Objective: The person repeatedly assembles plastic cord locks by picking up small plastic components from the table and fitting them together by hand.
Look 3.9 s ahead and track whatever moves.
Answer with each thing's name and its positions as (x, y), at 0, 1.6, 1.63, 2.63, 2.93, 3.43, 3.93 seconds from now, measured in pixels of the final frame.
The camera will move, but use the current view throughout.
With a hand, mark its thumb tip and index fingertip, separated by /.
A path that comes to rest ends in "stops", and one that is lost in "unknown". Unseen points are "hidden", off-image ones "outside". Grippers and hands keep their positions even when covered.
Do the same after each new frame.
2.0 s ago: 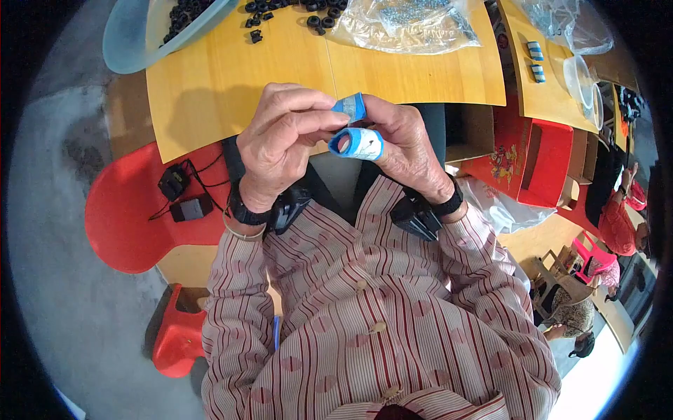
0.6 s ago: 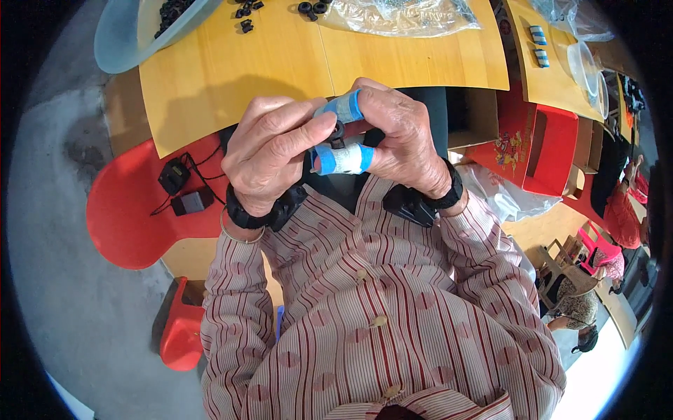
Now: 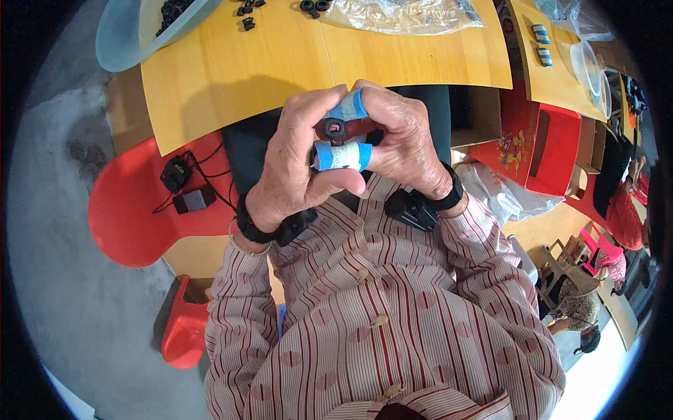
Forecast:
round black cord lock body: (322, 5) (322, 5) (322, 5) (322, 5) (317, 7) (310, 9) (315, 43)
left hand: (366, 201)/(335, 90) (267, 59)/(265, 54) (262, 56)/(259, 53) (257, 7)/outside (320, 8)/outside (313, 13)/(314, 2) (321, 46)/(320, 33)
right hand: (327, 156)/(347, 119) (491, 116)/(496, 103) (491, 118)/(497, 104) (438, 79)/(433, 55) (409, 81)/(398, 55) (433, 59)/(430, 33) (412, 17)/(414, 2)

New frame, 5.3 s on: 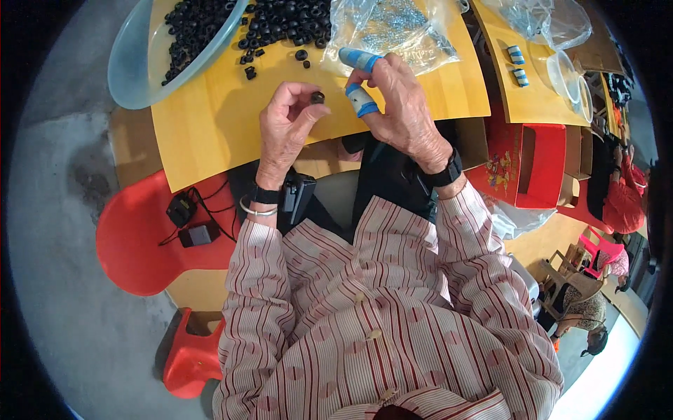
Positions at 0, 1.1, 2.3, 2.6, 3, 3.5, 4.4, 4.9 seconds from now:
round black cord lock body: (318, 98) (322, 130) (323, 138) (317, 136) (283, 105) (284, 100) (293, 133) (290, 147)
small metal spring: hidden (346, 129) (325, 139) (306, 123) (283, 105) (284, 100) (288, 125) (292, 148)
left hand: (324, 104)/(315, 89) (332, 142)/(323, 118) (324, 147)/(328, 124) (321, 143)/(325, 122) (289, 113)/(286, 97) (290, 106)/(283, 92) (299, 139)/(295, 121) (301, 156)/(291, 135)
right hand: (359, 95)/(355, 70) (365, 135)/(364, 91) (370, 150)/(358, 110) (347, 156)/(320, 124) (342, 95)/(343, 73) (319, 74)/(322, 53) (336, 170)/(339, 159) (331, 184)/(338, 166)

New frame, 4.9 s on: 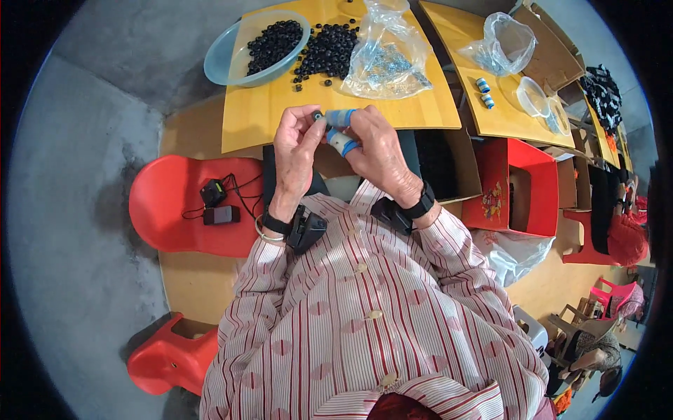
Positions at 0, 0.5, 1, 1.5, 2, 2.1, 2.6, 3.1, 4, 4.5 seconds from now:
round black cord lock body: (317, 115) (323, 119) (329, 122) (339, 129) (345, 132) (347, 132) (350, 137) (354, 147) (354, 154) (357, 156)
small metal spring: (318, 117) (324, 120) (331, 123) (341, 130) (346, 133) (349, 133) (351, 137) (354, 147) (359, 154) hidden
small black cord lock plunger: hidden hidden (344, 136) (353, 142) (358, 143) (360, 144) (377, 143) (365, 149) (371, 153) (370, 157)
left hand: (322, 122)/(318, 109) (328, 126)/(323, 112) (336, 130)/(329, 115) (345, 139)/(339, 121) (350, 142)/(345, 125) (352, 143)/(347, 125) (351, 145)/(353, 131) (348, 143)/(361, 140) (353, 162)/(358, 148) (355, 165)/(359, 149)
right hand: (337, 144)/(342, 127) (349, 147)/(345, 124) (350, 151)/(352, 132) (354, 157)/(360, 140) (362, 156)/(367, 140) (363, 156)/(367, 139) (379, 153)/(381, 139) (372, 158)/(370, 142) (377, 164)/(380, 148) (385, 169)/(386, 151)

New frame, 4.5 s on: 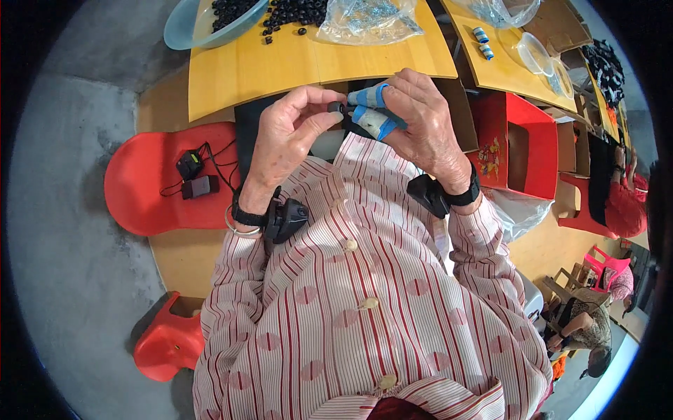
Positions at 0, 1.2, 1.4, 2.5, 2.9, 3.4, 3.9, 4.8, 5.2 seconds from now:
round black cord lock body: (335, 108) (338, 115) (339, 118) (340, 121) (340, 118) hidden hidden hidden hidden
left hand: (334, 118)/(339, 100) (332, 120)/(337, 103) (330, 122)/(336, 108) (338, 131)/(338, 117) (336, 128)/(336, 114) (334, 131)/(343, 114) (332, 132)/(344, 118) (327, 141)/(346, 126) (328, 146)/(347, 129)
right hand: (370, 122)/(371, 101) (368, 125)/(371, 108) (366, 128)/(372, 110) (356, 129)/(358, 112) (362, 124)/(346, 120) (353, 132)/(332, 132) (344, 140)/(336, 133) (338, 152)/(338, 136) (336, 155)/(340, 138)

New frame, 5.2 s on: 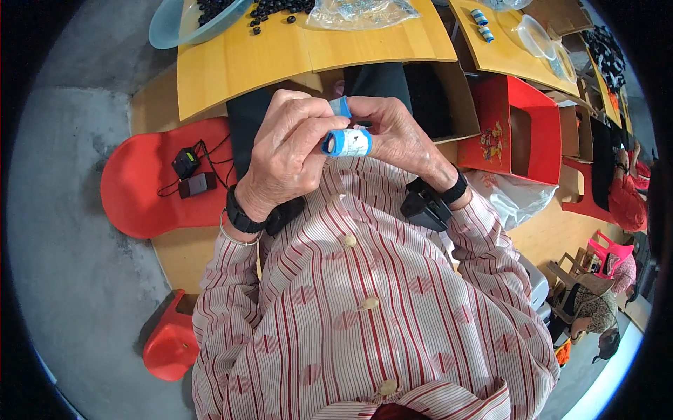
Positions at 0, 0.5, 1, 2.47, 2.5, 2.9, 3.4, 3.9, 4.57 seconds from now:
round black cord lock body: hidden hidden hidden (343, 144) (343, 142) (340, 131) (340, 128) (341, 136) (330, 129)
small black cord lock plunger: hidden hidden hidden (347, 156) (347, 155) (346, 152) (345, 148) (343, 144) (333, 142)
left hand: (321, 138)/(340, 120) (319, 137)/(338, 119) (316, 134)/(335, 119) (323, 146)/(335, 133) (322, 146)/(334, 133) (318, 145)/(331, 125) (319, 140)/(331, 122) (322, 152)/(333, 127) (363, 194)/(330, 92)
right hand: (330, 147)/(333, 129) (329, 148)/(337, 133) (328, 145)/(336, 131) (334, 188)/(351, 141) (333, 186)/(349, 139) (329, 163)/(328, 135) (332, 158)/(324, 127) (330, 168)/(322, 130) (324, 169)/(329, 121)

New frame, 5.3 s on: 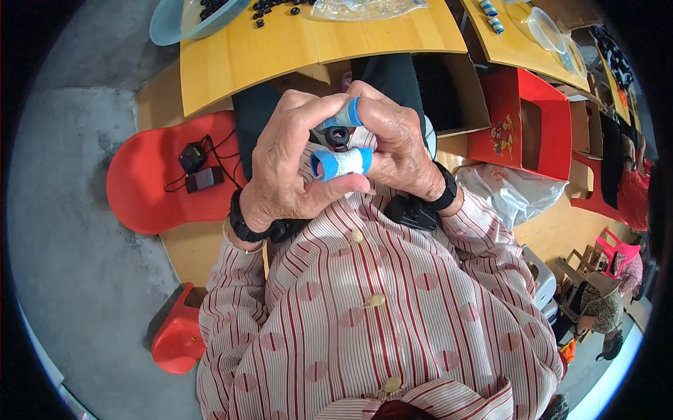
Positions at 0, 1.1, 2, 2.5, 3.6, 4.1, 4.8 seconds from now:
round black cord lock body: (336, 135) (346, 141) (346, 124) (364, 114) hidden hidden hidden
round black cord lock body: (294, 12) (294, 12) (294, 12) (294, 12) (294, 12) (291, 24) (285, 42)
left hand: (371, 191)/(344, 99) (372, 185)/(346, 104) (369, 164)/(352, 92) (365, 150)/(354, 87) (268, 44)/(264, 41) (291, 38)/(294, 26) (291, 52)/(291, 48)
right hand: (326, 172)/(342, 133) (331, 177)/(340, 132) (341, 154)/(350, 116) (359, 137)/(371, 109) (472, 108)/(475, 99) (481, 91)/(483, 80) (396, 26)/(391, 12)

